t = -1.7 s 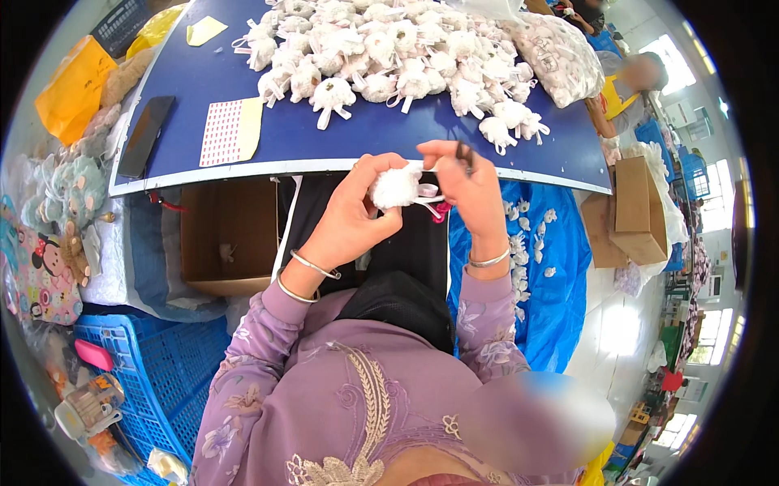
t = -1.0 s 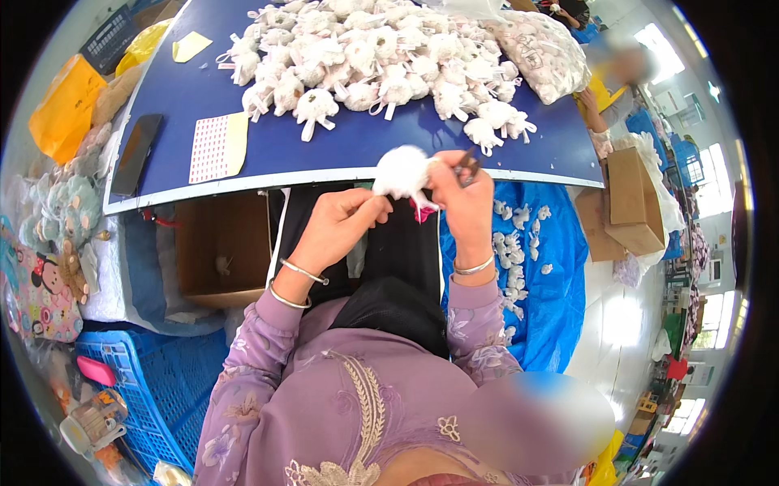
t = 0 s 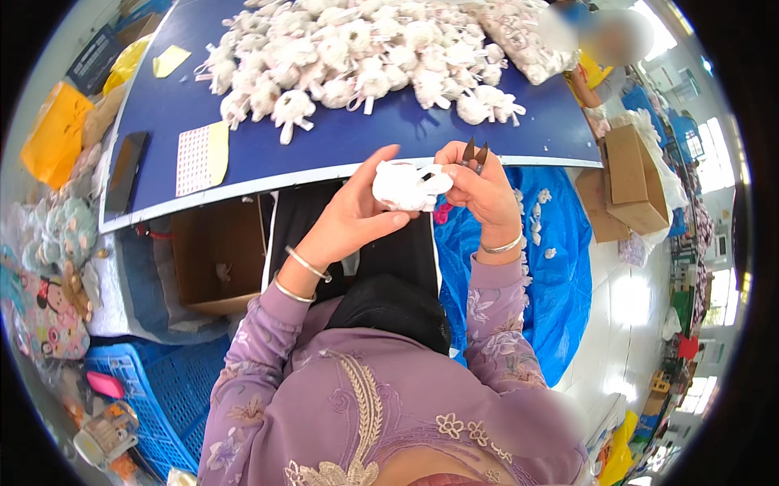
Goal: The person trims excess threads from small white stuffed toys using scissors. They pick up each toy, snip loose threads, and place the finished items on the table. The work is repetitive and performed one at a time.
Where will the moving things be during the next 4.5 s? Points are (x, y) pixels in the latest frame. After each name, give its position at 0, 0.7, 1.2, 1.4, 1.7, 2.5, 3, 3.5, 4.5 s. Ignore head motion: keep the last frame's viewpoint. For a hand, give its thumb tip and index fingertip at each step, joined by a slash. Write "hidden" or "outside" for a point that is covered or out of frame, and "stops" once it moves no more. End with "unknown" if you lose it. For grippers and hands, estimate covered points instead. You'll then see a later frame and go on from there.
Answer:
thread snips with pink cord: (473, 159) (425, 160) (449, 193) (452, 174) (435, 191) (440, 178) (443, 171) (483, 169) (566, 169)
small white plush toy: (407, 185) (373, 182) (374, 189) (374, 191) (373, 201) (563, 138) (563, 138) (559, 144) hidden
small white plush toy: (473, 109) (473, 109) (473, 109) (473, 109) (473, 109) (471, 108) (414, 155) (370, 179) (513, 126)
left hand: (405, 215)/(393, 151) (375, 183)/(381, 176) (376, 199)/(373, 169) (377, 202)/(372, 178) (372, 206)/(375, 190) (378, 203)/(390, 194) (397, 190)/(386, 149) (390, 194)/(382, 158) (366, 188)/(383, 173)
right hand: (444, 166)/(440, 169) (400, 154)/(398, 165) (412, 210)/(411, 198) (412, 188)/(412, 168) (397, 202)/(397, 197) (466, 118)/(488, 108) (409, 181)/(428, 151) (554, 131)/(553, 132) (541, 146)/(534, 141)

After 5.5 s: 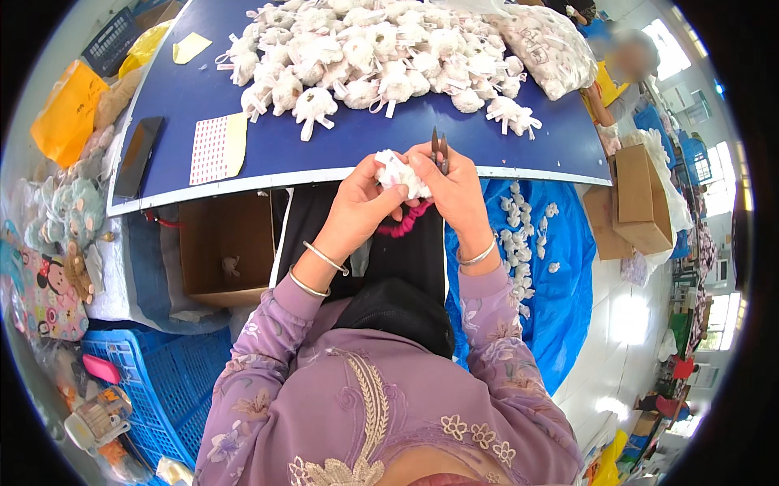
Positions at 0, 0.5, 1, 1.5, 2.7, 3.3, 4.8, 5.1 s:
thread snips with pink cord: (439, 153) (482, 164) (490, 170) (420, 208) (544, 206) (420, 230) (439, 209) (557, 214)
small white plush toy: (399, 176) (436, 173) hidden hidden hidden hidden hidden hidden
small white plush toy: (314, 106) (314, 106) (324, 111) (378, 209) hidden hidden hidden hidden
small white plush toy: (286, 91) (286, 91) (295, 85) (374, 240) (380, 235) (381, 228) (397, 232) (557, 171)
left hand: (404, 190)/(401, 156) (376, 178)/(364, 140) (336, 121)/(317, 97) (360, 175)/(403, 204) (366, 199)/(398, 210) (371, 200)/(393, 205) (396, 238)/(403, 227) (395, 241)/(403, 217)
right hand: (412, 160)/(405, 156) (462, 167)/(462, 165) (472, 168)/(465, 164) (387, 224)/(386, 191) (516, 205)/(518, 196) (394, 230)/(397, 225) (417, 215)/(417, 221) (549, 195)/(540, 183)

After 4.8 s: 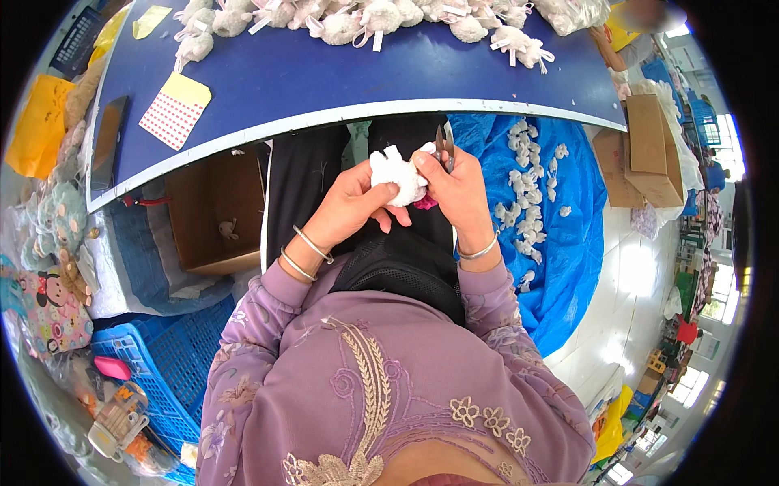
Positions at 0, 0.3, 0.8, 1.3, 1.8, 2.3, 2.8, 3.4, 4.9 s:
thread snips with pink cord: (444, 149) (579, 158) (522, 155) (446, 156) (448, 146) (462, 134) (450, 145) (474, 175) (445, 169)
small white plush toy: (397, 177) (577, 110) hidden hidden hidden hidden hidden hidden hidden
small white plush toy: (528, 51) (528, 51) (514, 41) (428, 160) (393, 162) (395, 168) (396, 173) hidden hidden
small white plush toy: (509, 40) (509, 40) (501, 36) (392, 161) (382, 197) (384, 198) (375, 210) (390, 165) (398, 168)
left hand: (396, 185)/(404, 171) (395, 189)/(402, 160) (393, 181)/(410, 173) (403, 154)/(399, 118) (391, 167)/(395, 141) (393, 179)/(394, 150) (384, 180)/(394, 156) (368, 152)/(394, 138) (388, 163)/(400, 152)
right hand: (418, 157)/(419, 164) (569, 135)/(558, 121) (500, 43)/(526, 36) (423, 177)/(420, 133) (414, 162)/(414, 127) (433, 134)/(425, 140) (418, 155)/(417, 156) (452, 181)/(455, 152) (423, 163)/(425, 155)

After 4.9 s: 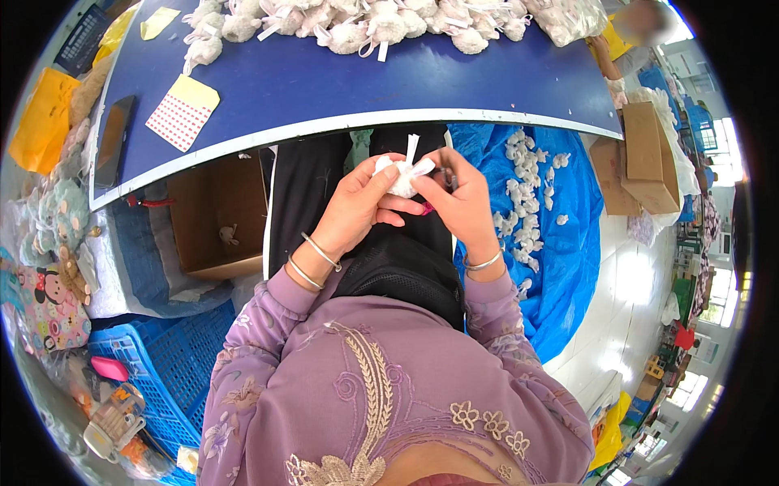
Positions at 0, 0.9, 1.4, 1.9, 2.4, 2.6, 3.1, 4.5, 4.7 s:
thread snips with pink cord: (447, 177) (585, 135) (553, 106) (515, 77) (484, 130) (442, 110) (450, 148) (551, 141) (444, 170)
small white plush toy: (469, 40) (469, 40) (463, 29) (476, 81) (401, 166) (400, 182) (394, 205) (386, 184) (390, 188)
small white plush toy: hidden (452, 20) (447, 18) (448, 73) (436, 98) (433, 101) (400, 167) (505, 175) hidden
left hand: (392, 171)/(403, 160) (417, 193)/(424, 183) (407, 188)/(417, 187) (395, 168)/(412, 169) (396, 139)/(415, 139) (401, 160)/(410, 148) (411, 181)/(413, 147) (366, 145)/(402, 150) (366, 146)/(401, 154)
right hand: (425, 171)/(427, 164) (561, 118)/(562, 127) (439, 26)/(462, 17) (480, 73)/(491, 71) (436, 140)/(441, 110) (427, 116)/(436, 86) (419, 152)/(419, 147) (515, 140)/(513, 141) (420, 183)/(417, 167)

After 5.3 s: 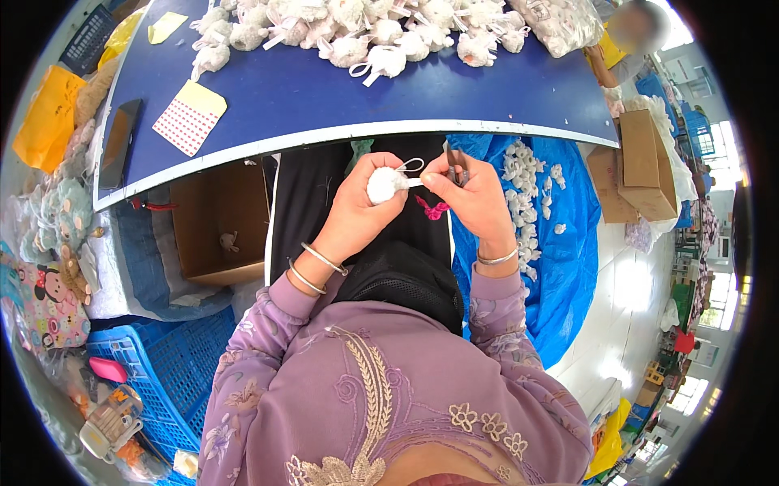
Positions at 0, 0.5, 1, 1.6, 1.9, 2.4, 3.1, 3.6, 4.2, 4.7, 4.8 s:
thread snips with pink cord: (456, 168) (452, 155) (450, 156) (557, 119) (523, 103) (470, 83) (467, 149) (450, 160) (439, 149) (530, 154) (565, 162)
small white plush toy: (386, 185) (407, 181) (412, 191) (489, 192) (489, 192) hidden hidden hidden hidden hidden hidden
small white plush toy: (476, 47) (476, 47) (476, 47) (476, 47) (473, 46) (449, 83) (428, 150) (386, 173) (399, 185) (490, 170) (523, 174)
small white plush toy: (386, 61) (386, 61) (386, 61) (386, 61) (386, 61) (385, 54) (395, 202) (382, 219) (383, 241) (379, 233) (378, 231)
small white plush toy: (413, 46) (413, 46) (413, 46) (413, 46) (413, 46) (412, 48) (397, 174) (403, 194) (408, 215) (407, 199) (404, 195)
left hand: (403, 196)/(398, 164) (406, 206)/(393, 149) (406, 210)/(409, 168) (407, 217)/(413, 172) (409, 213)/(418, 180) (413, 73)/(416, 44) (428, 193)/(415, 115) (401, 194)/(401, 168) (403, 196)/(415, 200) (395, 194)/(410, 186) (395, 197)/(409, 181)
right hand: (426, 176)/(429, 179) (425, 161)/(418, 166) (423, 163)/(420, 164) (526, 120)/(530, 112) (464, 56)/(481, 40) (448, 83)/(457, 84) (423, 172)/(427, 146) (419, 170)/(417, 144) (411, 156)/(416, 164) (505, 153)/(504, 153) (537, 156)/(534, 153)

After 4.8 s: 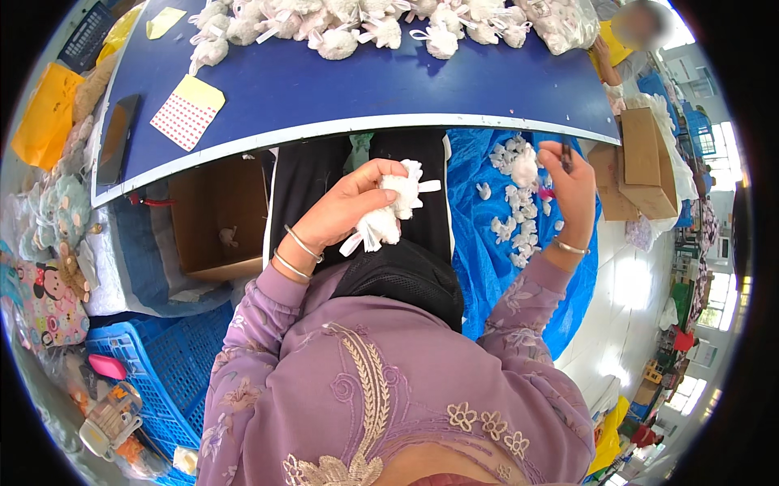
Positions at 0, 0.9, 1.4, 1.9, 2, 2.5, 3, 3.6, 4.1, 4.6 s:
thread snips with pink cord: (566, 157) (505, 166) (432, 187) (445, 157) (445, 150) (454, 155) (523, 90) hidden hidden (450, 81)
small white plush toy: (376, 226) (389, 208) (384, 173) (399, 199) (400, 192) (400, 169) (473, 170) hidden hidden hidden
small white plush toy: (403, 190) (447, 170) hidden hidden hidden hidden hidden hidden hidden hidden
small white plush toy: (441, 41) (441, 41) (441, 41) (441, 41) (441, 41) (441, 41) (441, 41) (436, 30) (418, 30) (456, 72)
small white plush toy: (336, 44) (336, 44) (336, 44) (336, 44) (336, 44) (336, 44) (336, 44) (356, 32) (353, 80) (350, 145)
small white plush toy: (385, 33) (385, 33) (385, 33) (385, 33) (385, 33) (385, 33) (385, 33) (385, 44) (388, 73) (363, 107)
left hand: (394, 191)/(408, 175) (394, 172)/(406, 154) (363, 138)/(399, 141) (397, 178)/(414, 169) (393, 171)/(412, 162) (393, 162)/(405, 145) (394, 138)/(397, 116) (392, 56)/(387, 31) (393, 83)/(389, 58) (368, 95)/(381, 88)
right hand: (537, 150)/(534, 147) (485, 160)/(484, 156) (406, 192)/(411, 167) (419, 163)/(418, 165) (421, 157)/(420, 161) (425, 160)/(424, 162) (500, 90)/(503, 85) (407, 53)/(430, 39) (392, 44)/(409, 24) (423, 81)/(422, 65)

